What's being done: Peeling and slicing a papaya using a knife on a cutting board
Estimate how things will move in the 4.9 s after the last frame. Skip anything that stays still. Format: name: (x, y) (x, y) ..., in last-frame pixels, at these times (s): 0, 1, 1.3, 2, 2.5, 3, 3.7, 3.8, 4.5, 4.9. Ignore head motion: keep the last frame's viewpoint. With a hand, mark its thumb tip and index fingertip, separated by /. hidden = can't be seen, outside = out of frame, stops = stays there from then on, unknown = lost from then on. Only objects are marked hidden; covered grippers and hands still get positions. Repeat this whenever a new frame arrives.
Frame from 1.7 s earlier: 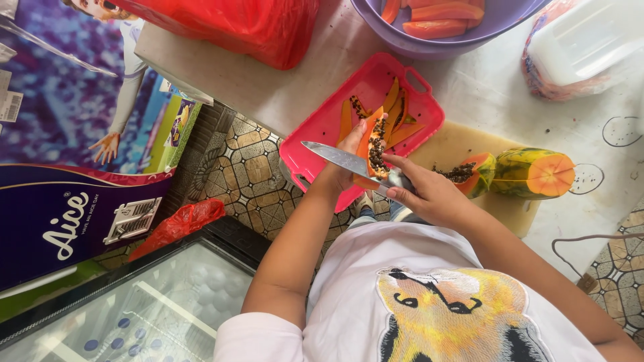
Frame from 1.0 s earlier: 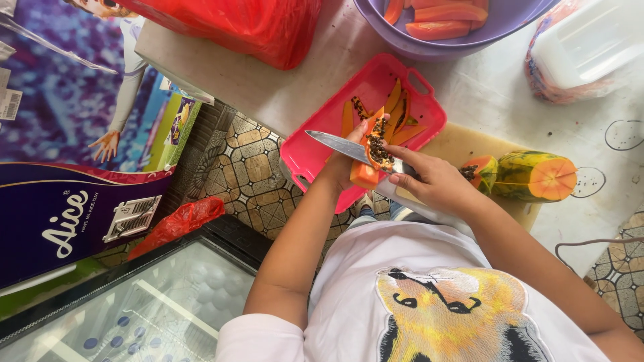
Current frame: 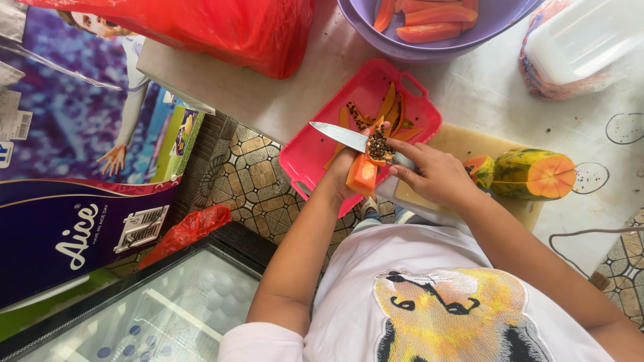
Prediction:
large kitchen knife with black handle: (370, 147) (393, 161) (379, 152) (358, 163) (364, 173) (362, 163) (363, 136) (363, 132) (373, 139) (357, 184)
papaya wedge: (366, 163) (344, 172) (356, 177) (360, 150) (363, 154) (361, 154) (362, 161) (362, 161) (344, 159) (345, 146)
left hand: (368, 132)/(385, 127) (333, 148)/(354, 149) (359, 147)/(372, 152) (343, 121)/(357, 139) (365, 124)/(360, 129) (365, 122)/(362, 122) (358, 121)/(374, 121) (359, 122)/(374, 121) (343, 131)/(351, 136) (344, 121)/(354, 129)
right hand: (390, 166)/(386, 140) (390, 151)/(382, 158) (384, 160)/(377, 135) (375, 189)/(371, 158) (371, 191)/(368, 154) (377, 183)/(369, 149) (379, 154)/(369, 126) (380, 151)/(369, 121) (380, 161)/(374, 127) (361, 197)/(352, 158)

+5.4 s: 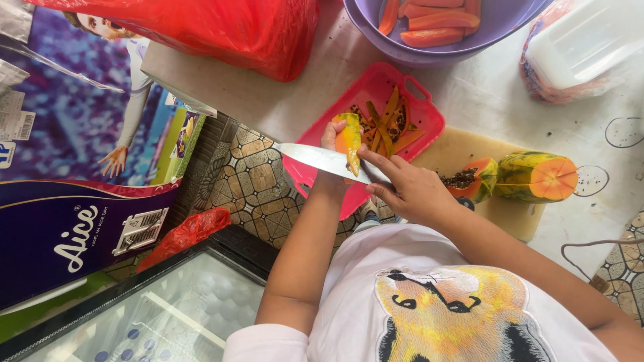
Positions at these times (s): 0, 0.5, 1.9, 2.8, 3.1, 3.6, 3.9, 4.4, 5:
large kitchen knife with black handle: (362, 171) (364, 156) (397, 109) (370, 142) (376, 134) (395, 115) (410, 114) (627, 136) (511, 180)
papaya wedge: (348, 141) (354, 149) (358, 148) (364, 153) (368, 160) (352, 163) (327, 154) (452, 16) (420, 48)
left hand: (345, 121)/(353, 125) (346, 120)/(364, 125) (350, 117)/(364, 121) (356, 126)/(367, 117) (367, 128)/(379, 119) (345, 135)/(359, 139) (326, 128)/(329, 123) (441, 31)/(460, 1) (467, 218)/(454, 188)
right hand: (367, 185)/(360, 149) (373, 175)/(366, 140) (403, 134)/(389, 112) (382, 159)/(375, 130) (387, 150)/(380, 118) (404, 142)/(389, 119) (416, 147)/(396, 140) (590, 166)/(613, 149) (499, 201)/(512, 185)

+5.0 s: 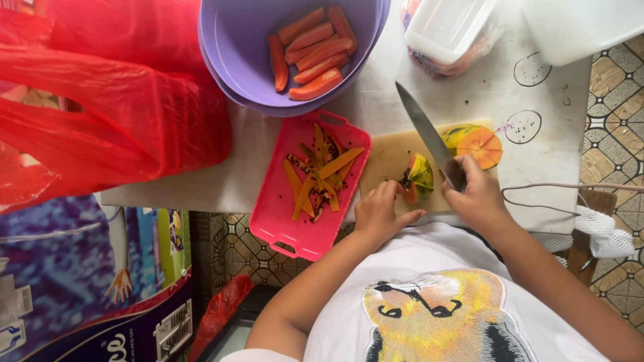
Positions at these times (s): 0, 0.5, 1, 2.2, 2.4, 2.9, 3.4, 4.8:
large kitchen knife with black handle: (446, 163) (438, 185) (410, 195) (353, 231) (345, 230) (334, 219) (330, 213) (332, 171)
papaya wedge: (411, 191) (408, 190) (392, 188) (337, 189) (328, 189) (323, 186) (325, 193) (326, 202)
left hand: (422, 216)/(400, 193) (407, 205)/(405, 185) (403, 199)/(384, 178) (320, 176)/(329, 166) (313, 175)/(320, 164) (308, 169)/(317, 155) (309, 168)/(320, 154) (315, 169)/(324, 160)
right hand: (444, 186)/(449, 167) (444, 210)/(441, 191) (421, 221)/(413, 201) (356, 246)/(344, 208) (349, 242)/(335, 210) (344, 232)/(328, 205) (339, 224)/(326, 201) (331, 183)/(318, 157)

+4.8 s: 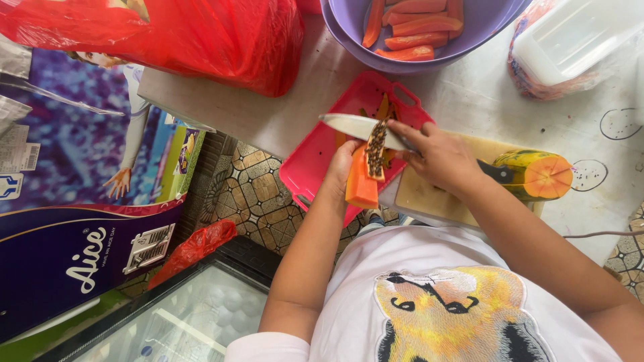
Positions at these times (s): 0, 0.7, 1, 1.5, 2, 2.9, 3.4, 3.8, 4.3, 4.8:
large kitchen knife with black handle: (401, 141) (430, 139) (399, 132) (392, 143) (369, 156) (368, 166) (368, 154) (372, 142) (375, 131) (376, 121)
papaya wedge: (362, 176) (366, 161) (362, 166) (370, 178) (365, 141) (366, 153) (366, 156) (366, 164) (362, 169) (336, 172)
left hand: (366, 139)/(378, 134) (355, 130)/(374, 130) (361, 134)/(379, 133) (377, 144)/(392, 150) (350, 116)/(361, 127) (375, 124)/(367, 121) (359, 118)/(373, 115) (363, 121)/(377, 123) (362, 135)/(374, 140) (331, 148)/(340, 149)
right hand: (396, 152)/(390, 123) (434, 142)/(403, 120) (405, 148)/(397, 121) (401, 158)/(395, 137) (378, 178)/(376, 144) (379, 187)/(373, 150) (381, 173)/(373, 138) (378, 157)/(372, 122) (377, 145)/(368, 116) (386, 148)/(375, 124)

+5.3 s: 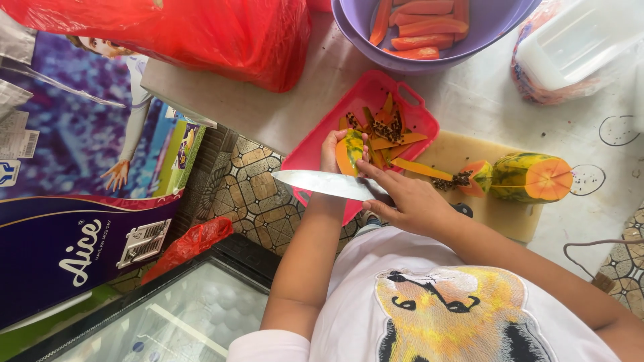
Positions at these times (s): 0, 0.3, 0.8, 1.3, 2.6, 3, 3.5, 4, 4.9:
large kitchen knife with black handle: (362, 188) (362, 179) (364, 166) (371, 152) (405, 114) (358, 178) (360, 169) (368, 152) (422, 122)
papaya wedge: (350, 153) (350, 146) (356, 155) (361, 160) (329, 167) (340, 158) (350, 164) (358, 177) (335, 140)
left hand: (348, 130)/(351, 133) (349, 124)/(349, 126) (353, 125)/(366, 127) (352, 122)/(369, 124) (315, 141)/(332, 141) (328, 130)/(347, 132) (340, 128)/(353, 127) (350, 143)/(366, 137) (349, 129)/(338, 99)
right hand: (364, 202)/(358, 161) (368, 193)/(360, 156) (373, 183)/(369, 143) (379, 170)/(379, 131) (413, 136)/(394, 131) (364, 191)/(356, 158) (368, 181)/(358, 152) (375, 167)/(367, 138) (427, 158)/(415, 154)

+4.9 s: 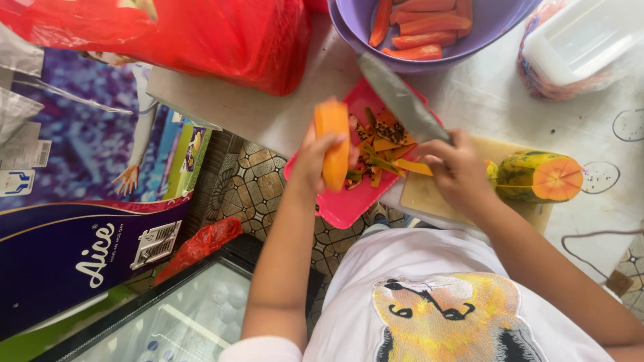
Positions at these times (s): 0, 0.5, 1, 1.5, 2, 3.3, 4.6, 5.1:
large kitchen knife with black handle: (421, 123) (549, 155) (522, 180) (492, 188) (487, 188) (379, 208) (362, 180) (363, 165)
papaya wedge: (333, 144) (395, 24) (409, 46) stops
papaya wedge: (481, 179) (481, 179) (481, 179) (478, 190) (465, 196) (359, 160) (350, 177) (354, 176)
left hand: (346, 133)/(335, 102) (406, 37)/(418, 12) (475, 163)/(516, 165) (463, 194)/(483, 175) (449, 202)/(472, 183) (346, 144)/(367, 139) (342, 153)/(361, 143) (344, 158)/(354, 155)
right hand: (428, 159)/(415, 155) (531, 192)/(532, 184) (494, 204)/(515, 193) (470, 201)/(499, 188) (473, 199)/(498, 182) (382, 221)/(371, 182) (371, 198)/(361, 167) (373, 182)/(364, 154)

